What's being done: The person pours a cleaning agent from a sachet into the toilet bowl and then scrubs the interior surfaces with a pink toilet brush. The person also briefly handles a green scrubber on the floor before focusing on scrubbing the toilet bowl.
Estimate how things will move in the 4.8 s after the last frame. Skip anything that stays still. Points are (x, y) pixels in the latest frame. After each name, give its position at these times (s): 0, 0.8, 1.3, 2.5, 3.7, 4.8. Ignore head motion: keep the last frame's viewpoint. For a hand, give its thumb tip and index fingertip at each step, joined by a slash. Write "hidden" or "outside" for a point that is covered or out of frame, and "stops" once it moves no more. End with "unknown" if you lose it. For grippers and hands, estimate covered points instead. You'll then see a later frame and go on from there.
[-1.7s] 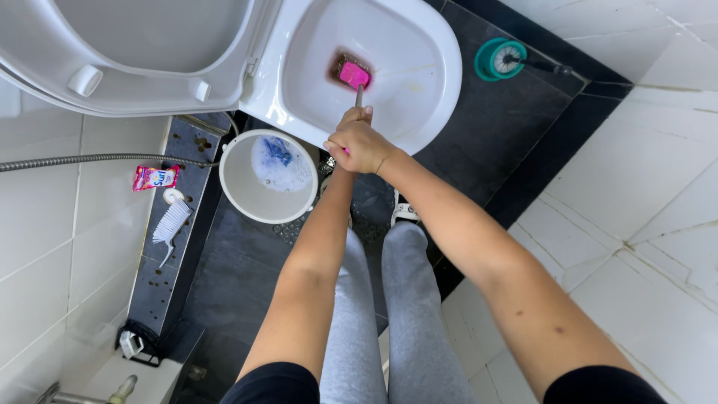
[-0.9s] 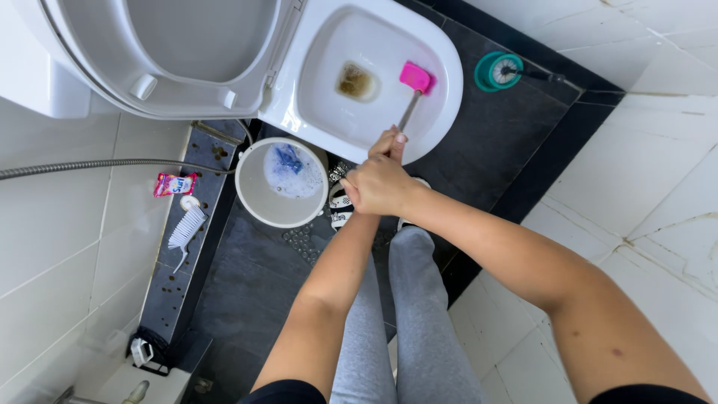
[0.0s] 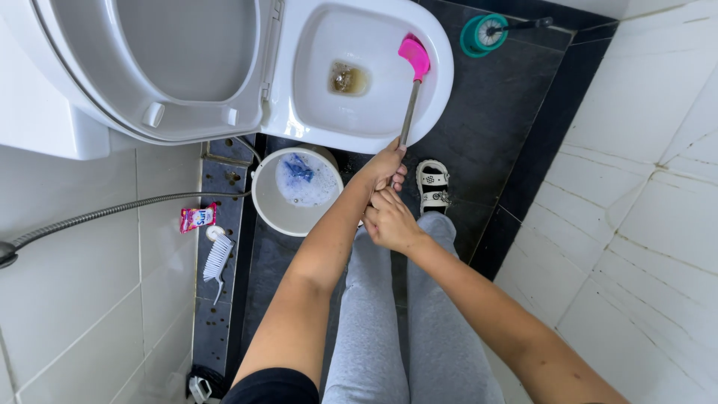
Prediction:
pink toilet brush with metal handle: (408, 119) (423, 122) (432, 118) (420, 121) (390, 81) (382, 89)
left hand: (405, 148)/(409, 139) (417, 145)/(419, 139) (441, 143)/(434, 131) (411, 163)/(405, 144) (400, 126)/(389, 109) (393, 128)/(379, 113)
right hand: (365, 218)/(367, 215) (407, 179)/(397, 188) (432, 171)/(432, 168) (402, 173)/(407, 157) (400, 135)/(396, 119) (394, 134)/(391, 119)

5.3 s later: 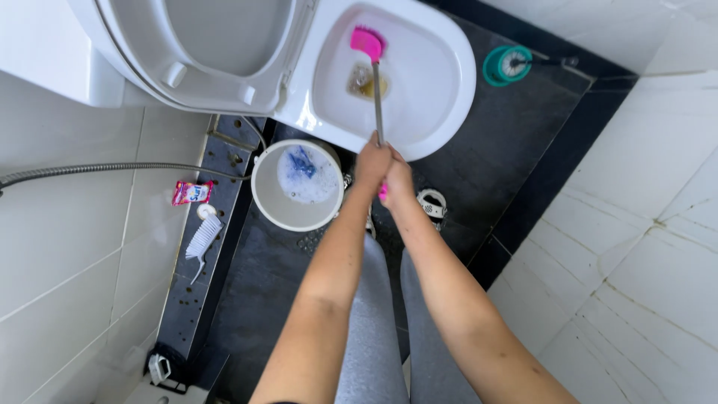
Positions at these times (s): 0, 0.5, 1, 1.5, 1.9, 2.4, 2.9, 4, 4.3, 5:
pink toilet brush with metal handle: (378, 110) (423, 136) (377, 116) (380, 97) (379, 109) (387, 159) (387, 134) (372, 107) (378, 113) (364, 107)
left hand: (383, 143)/(374, 128) (411, 177)/(413, 162) (388, 142)/(381, 133) (392, 126)/(385, 115) (390, 142)/(379, 129) (409, 198)/(400, 197) (421, 119)/(431, 154) (412, 102)/(406, 99) (404, 104)/(407, 127) (405, 118)/(399, 134)
right hand: (387, 145)/(380, 137) (407, 184)/(405, 171) (394, 149)/(388, 138) (396, 139)/(390, 124) (394, 151)/(386, 142) (404, 206)/(398, 204) (441, 147)/(423, 146) (414, 103)/(418, 124) (417, 127)/(417, 147) (418, 138)/(417, 152)

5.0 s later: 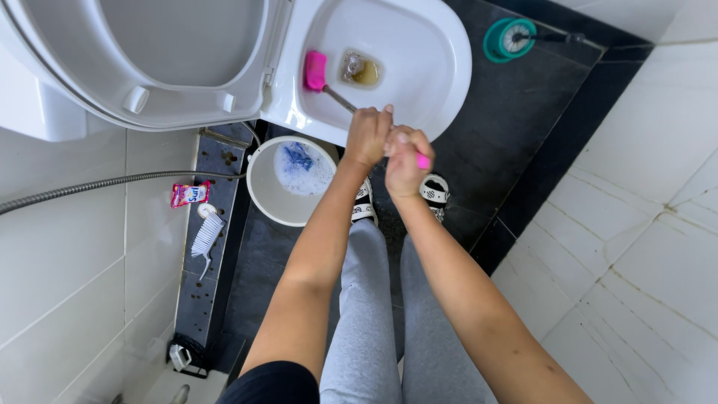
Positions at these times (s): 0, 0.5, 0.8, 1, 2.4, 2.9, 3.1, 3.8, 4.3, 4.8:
pink toilet brush with metal handle: (347, 104) (348, 123) (427, 86) (366, 95) (414, 114) (398, 120) (399, 126) (344, 125) (342, 115) (351, 108)
left hand: (390, 113)/(386, 128) (381, 118)/(384, 127) (417, 63)/(421, 75) (400, 84)/(394, 84) (389, 108)/(402, 115) (425, 143)/(424, 135) (442, 126)/(440, 137) (385, 132)/(381, 136) (387, 139)/(374, 153) (384, 138)/(368, 148)
right hand: (401, 135)/(402, 149) (393, 135)/(389, 150) (410, 53)/(420, 70) (376, 82)/(382, 95) (369, 162)/(378, 168) (403, 165)/(414, 168) (437, 151)/(437, 164) (404, 155)/(391, 145) (378, 171)/(373, 165) (371, 165)/(365, 156)

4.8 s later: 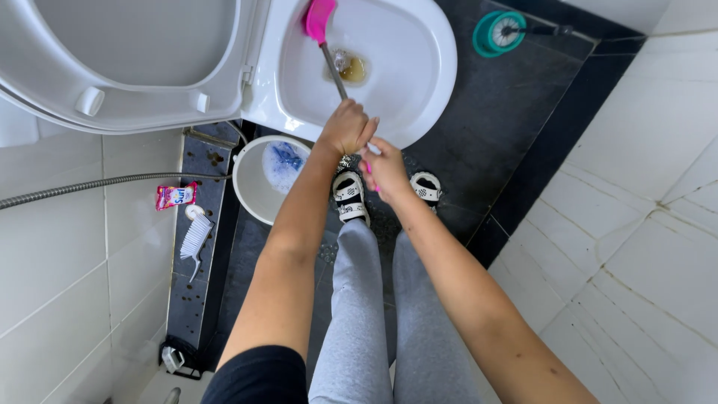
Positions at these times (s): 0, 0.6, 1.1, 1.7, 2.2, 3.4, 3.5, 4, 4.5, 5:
pink toilet brush with metal handle: (341, 90) (333, 108) (325, 89) (327, 79) (358, 74) (372, 65) (376, 56) (416, 77) (415, 96) (380, 98)
left hand: (376, 122)/(360, 133) (374, 129)/(361, 142) (363, 116)/(351, 127) (358, 102)/(347, 115) (367, 99)/(345, 90) (380, 69)/(386, 74) (393, 66)/(382, 61) (444, 72)/(440, 100) (425, 55)/(429, 70) (381, 52)/(392, 57)
right hand: (363, 149)/(357, 141) (368, 156)/(359, 148) (353, 142)/(347, 132) (347, 132)/(344, 122) (379, 147)/(380, 125) (381, 123)/(387, 116) (399, 116)/(406, 106) (426, 118)/(438, 119) (402, 5)/(408, 60) (340, 12)/(361, 56)

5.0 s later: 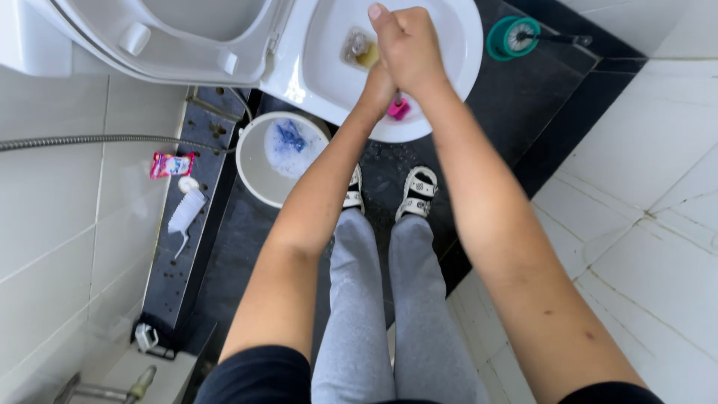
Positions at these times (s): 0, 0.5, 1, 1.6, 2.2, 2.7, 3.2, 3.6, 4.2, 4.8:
pink toilet brush with metal handle: (398, 99) (350, 79) (361, 76) (392, 88) (419, 99) (419, 93) (415, 78) (423, 91) (391, 67) (381, 52)
left hand: (402, 55)/(411, 62) (382, 40)/(395, 61) (387, 77)/(386, 84) (379, 75)/(391, 75) (402, 94)/(409, 93) (382, 99)/(393, 130) (394, 92)/(399, 109) (420, 108)/(415, 96) (407, 85)/(395, 64) (395, 67)/(386, 54)
right hand: (375, 7)/(389, 54) outside/(407, 42) (393, 58)/(390, 98) (357, 64)/(368, 89) (351, 70)/(374, 96) (331, 138)/(351, 153) (342, 140)/(360, 150) (360, 159)/(375, 166) (372, 161)/(386, 161) (375, 123)/(389, 133)

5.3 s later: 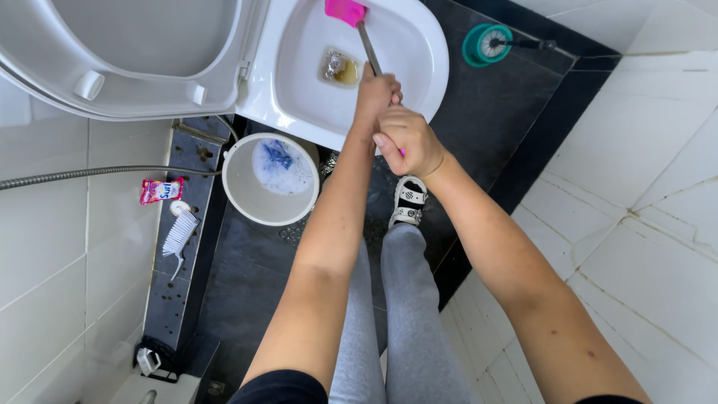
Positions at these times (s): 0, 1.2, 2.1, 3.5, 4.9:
pink toilet brush with metal handle: (374, 62) (384, 104) (366, 98) (406, 71) (335, 71)
left hand: (393, 78)/(387, 68) (429, 102)/(428, 112) (378, 106)/(376, 119) (386, 1)/(398, 0) outside/(384, 13)
right hand: (375, 135)/(389, 145) (451, 103)/(439, 137) (364, 119)/(364, 139) outside outside

